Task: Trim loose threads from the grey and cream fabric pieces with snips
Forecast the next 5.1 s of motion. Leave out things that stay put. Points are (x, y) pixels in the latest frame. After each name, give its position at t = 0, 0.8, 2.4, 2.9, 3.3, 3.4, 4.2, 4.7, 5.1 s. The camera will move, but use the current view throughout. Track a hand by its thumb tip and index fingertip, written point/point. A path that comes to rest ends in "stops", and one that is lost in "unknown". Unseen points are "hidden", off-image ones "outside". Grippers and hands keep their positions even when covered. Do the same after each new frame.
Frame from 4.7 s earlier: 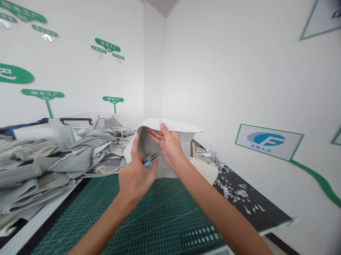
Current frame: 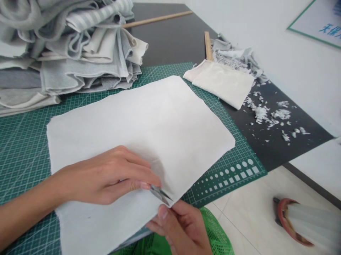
off-white fabric piece: hidden (137, 150) (145, 156) (142, 154) (139, 159) (140, 161) (136, 161) stops
blue-handled thread snips: (155, 190) (158, 194) (153, 195) (137, 190) (116, 205) (115, 206) hidden hidden hidden
left hand: (146, 184)/(160, 190) (151, 189)/(164, 192) (152, 193)/(166, 195) (135, 185)/(148, 186) (109, 203)/(128, 202) (109, 204)/(127, 202) unknown

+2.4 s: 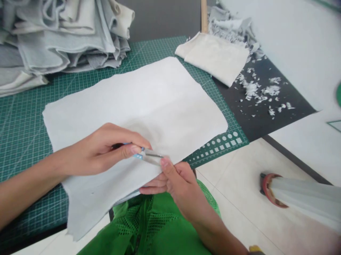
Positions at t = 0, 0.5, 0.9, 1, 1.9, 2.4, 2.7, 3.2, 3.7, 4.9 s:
off-white fabric piece: (136, 124) (133, 122) (130, 126) (130, 127) (128, 128) (128, 127) (129, 127) (132, 126) (129, 127) (116, 134)
blue-handled thread snips: (144, 154) (129, 149) (113, 162) (112, 162) hidden hidden hidden (133, 182) (113, 168) hidden
left hand: (143, 152)/(155, 154) (127, 145)/(139, 147) (107, 161)/(123, 160) (107, 161)/(122, 160) unknown
right hand: (161, 153)/(147, 176) (160, 155)/(153, 174) (145, 178)/(149, 172) (133, 188)/(140, 174) (120, 196)/(121, 194) (117, 193)/(119, 199) (119, 194)/(118, 200) (123, 195)/(121, 201) (123, 196)/(121, 200) (97, 213)/(95, 221)

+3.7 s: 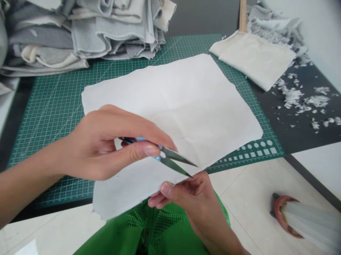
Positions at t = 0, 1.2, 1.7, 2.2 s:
off-white fabric piece: (168, 117) (155, 122) stops
right hand: (158, 185)/(154, 189) (130, 197)/(127, 204) (134, 196)/(132, 201) (136, 199)/(137, 194)

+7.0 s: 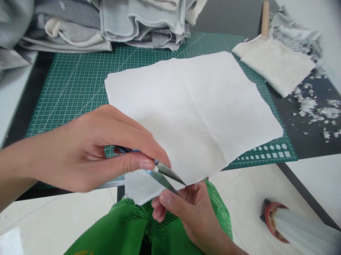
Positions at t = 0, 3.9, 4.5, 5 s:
off-white fabric piece: (189, 113) (170, 119) (174, 121) (178, 121)
blue-handled thread snips: (155, 169) hidden (138, 198) (141, 201)
right hand: (159, 194)/(157, 199) (126, 213)/(116, 212) (154, 219)/(122, 214) (164, 188)/(125, 216)

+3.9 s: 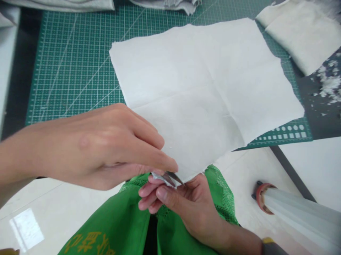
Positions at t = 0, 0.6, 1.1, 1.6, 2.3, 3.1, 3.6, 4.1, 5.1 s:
off-white fabric piece: (202, 89) (208, 90) (210, 92) (212, 91) (211, 93) (209, 98) (243, 99) (265, 89) (273, 93)
blue-handled thread snips: hidden (170, 173) (174, 176) (177, 181) (157, 120) (154, 107) (123, 220) (144, 204) (169, 185)
right hand: (157, 187)/(150, 186) (188, 193)/(158, 187) (194, 164)/(156, 190) (191, 161)/(156, 176) (199, 160)/(163, 186) (194, 161)/(164, 173) (195, 168)/(171, 178) (202, 157)/(176, 184) (200, 154)/(191, 194)

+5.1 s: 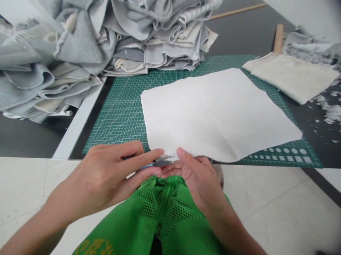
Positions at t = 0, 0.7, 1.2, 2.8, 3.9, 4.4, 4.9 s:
off-white fabric piece: (210, 115) (208, 98) (208, 81) (208, 87) hidden hidden hidden
blue-handled thread snips: (156, 162) (152, 125) (138, 98) (117, 75) outside outside outside
left hand: (152, 171)/(163, 153) (146, 132)/(154, 121) (143, 99)/(147, 96) (120, 76)/(122, 78) outside outside outside
right hand: (176, 147)/(166, 168) (166, 115)/(156, 126) (156, 93)/(145, 96) (155, 97)/(147, 108) unknown

